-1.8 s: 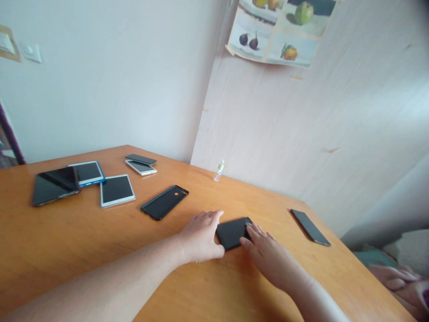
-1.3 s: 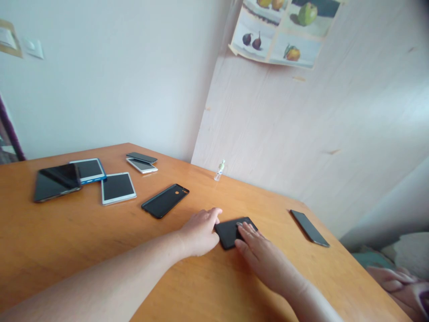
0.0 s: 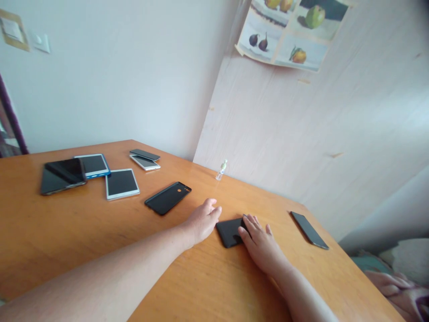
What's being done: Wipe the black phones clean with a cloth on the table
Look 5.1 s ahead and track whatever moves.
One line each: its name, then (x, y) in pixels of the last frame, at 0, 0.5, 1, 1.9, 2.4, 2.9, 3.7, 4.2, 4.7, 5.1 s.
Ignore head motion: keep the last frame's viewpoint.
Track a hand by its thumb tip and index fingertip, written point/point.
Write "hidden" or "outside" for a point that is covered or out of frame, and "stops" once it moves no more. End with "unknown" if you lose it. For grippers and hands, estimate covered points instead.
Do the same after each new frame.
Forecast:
black smartphone: (237, 232) (237, 232) (237, 229) (243, 225) (246, 227) (243, 226) (245, 226) (244, 227) (244, 228) (250, 228)
left hand: (220, 208)/(218, 203) (229, 229)/(223, 211) (226, 243)/(221, 220) (224, 235)/(230, 217) (227, 234)/(223, 236) (227, 233)/(222, 235) (227, 234)/(226, 235) (228, 234)/(227, 235) (229, 234)/(228, 235) (231, 235)/(231, 236)
right hand: (239, 231)/(241, 218) (245, 227)/(245, 217) (246, 227)/(247, 215) (266, 215)/(259, 209) (269, 216)/(262, 211) (254, 221)/(245, 220) (267, 217)/(259, 219) (264, 218)/(257, 224) (254, 223)/(247, 227) (244, 230)/(239, 236)

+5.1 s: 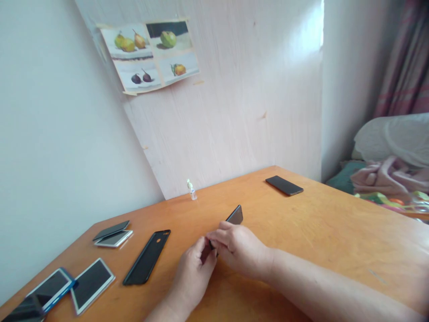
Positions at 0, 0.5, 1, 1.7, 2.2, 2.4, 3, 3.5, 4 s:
small white wiping cloth: hidden hidden hidden (218, 240) (215, 244) (231, 221) (232, 218) (240, 216) (239, 223)
left hand: (214, 252)/(216, 251) (214, 251)/(216, 252) (215, 251)/(216, 251) (214, 252)/(217, 251) (214, 251)/(217, 250) (215, 251)/(217, 250) (216, 251)/(217, 250) (214, 248)/(213, 250) (205, 240)/(204, 230)
right hand: (220, 239)/(220, 248) (228, 225)/(229, 235) (244, 199)/(241, 195) (221, 232)/(217, 238) (219, 233)/(219, 243) (232, 214)/(232, 222) (232, 213)/(233, 220) (243, 216)/(244, 223) (243, 220)/(243, 226)

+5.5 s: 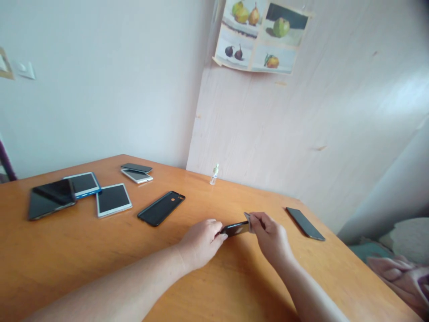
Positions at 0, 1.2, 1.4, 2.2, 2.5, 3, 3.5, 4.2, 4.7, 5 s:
black smartphone: (235, 229) (240, 230) (244, 231) (240, 232) (240, 232) (243, 232) (245, 233) (246, 234) (241, 232) (240, 237)
small white wiping cloth: (249, 219) (257, 218) (231, 232) (252, 223) (244, 223) (257, 218) (260, 219) (265, 221) (259, 224) (256, 226)
left hand: (224, 236)/(219, 241) (225, 237)/(220, 243) (226, 238)/(224, 244) (227, 238)/(222, 244) (227, 238)/(223, 244) (227, 236)/(221, 244) (227, 236)/(221, 244) (227, 236)/(221, 245) (225, 240)/(222, 244) (226, 253)/(224, 244)
right hand: (252, 219)/(248, 221) (258, 217)/(257, 222) (237, 227)/(233, 229) (255, 218)/(253, 225) (248, 221)/(245, 225) (260, 217)/(258, 224) (261, 217)/(260, 227) (266, 217)/(264, 225) (260, 221)/(262, 226) (258, 226)/(256, 228)

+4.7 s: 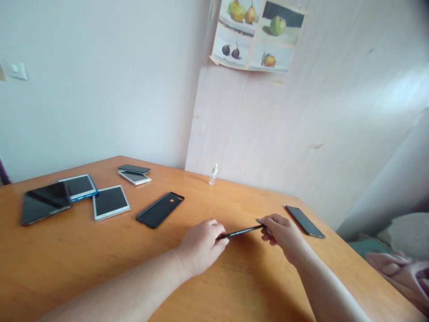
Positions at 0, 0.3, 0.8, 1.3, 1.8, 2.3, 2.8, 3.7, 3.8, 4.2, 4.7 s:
black smartphone: (241, 232) (240, 237) (240, 239) (239, 239) (236, 245) (236, 245) (236, 245) (237, 240) (237, 240) (237, 235) (237, 235)
small white wiping cloth: (259, 223) (256, 225) (257, 227) (257, 228) (241, 236) (230, 225) (229, 227) (245, 225) (250, 226) (222, 231) hidden
left hand: (225, 240)/(222, 245) (226, 253)/(225, 245) (234, 270)/(227, 243) (234, 269)/(228, 244) (237, 240)/(233, 241) (228, 223)/(222, 234) (227, 223)/(221, 231) (227, 263)/(230, 230) (227, 262)/(228, 229) (223, 255)/(221, 220) (222, 253)/(220, 215)
right hand: (260, 220)/(262, 225) (258, 225)/(256, 227) (258, 227)/(258, 232) (258, 221)/(259, 226) (245, 222)/(239, 232) (247, 218)/(238, 224) (238, 229)/(234, 221) (254, 231)/(246, 230) (256, 231)/(248, 230) (231, 248)/(220, 246) (228, 249)/(218, 228)

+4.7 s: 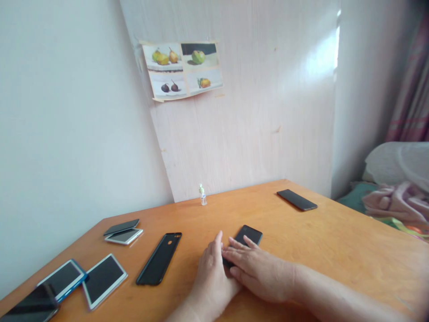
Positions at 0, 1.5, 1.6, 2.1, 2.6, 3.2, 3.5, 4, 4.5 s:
small white wiping cloth: hidden (233, 240) (233, 248) (230, 249) (230, 244) (231, 253) (239, 239) (233, 252) (231, 258)
left hand: (235, 274)/(220, 235) (237, 276)/(226, 241) (236, 275)/(226, 241) (235, 273)/(223, 239) (237, 272)/(223, 240) (241, 272)/(227, 244) (239, 276)/(228, 249) stops
right hand: (236, 268)/(220, 251) (240, 255)/(231, 250) (235, 269)/(224, 267) (235, 265)/(224, 258) (236, 257)/(231, 245) (237, 271)/(232, 254) (243, 254)/(241, 241) (240, 263)/(236, 251) (236, 276)/(229, 265)

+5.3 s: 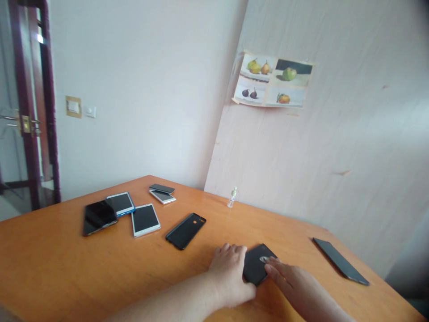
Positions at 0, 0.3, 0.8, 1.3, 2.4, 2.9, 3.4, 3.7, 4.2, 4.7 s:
small white wiping cloth: (265, 260) (252, 274) (254, 274) (253, 270) (251, 261) (251, 255) (255, 253) (256, 246) (257, 251) (254, 257)
left hand: (251, 289)/(248, 261) (253, 289)/(248, 258) (254, 288)/(248, 260) (253, 286)/(249, 258) (251, 284)/(243, 245) (249, 284)/(246, 248) (253, 285)/(243, 232) (250, 288)/(244, 234) (250, 284)/(244, 237) (251, 285)/(245, 239)
right hand: (266, 271)/(261, 265) (258, 289)/(247, 281) (258, 287)/(247, 278) (262, 281)/(251, 274) (255, 280)/(244, 264) (257, 271)/(248, 258) (251, 270)/(241, 257) (260, 255)/(254, 247) (252, 267)/(242, 253) (251, 280)/(238, 259)

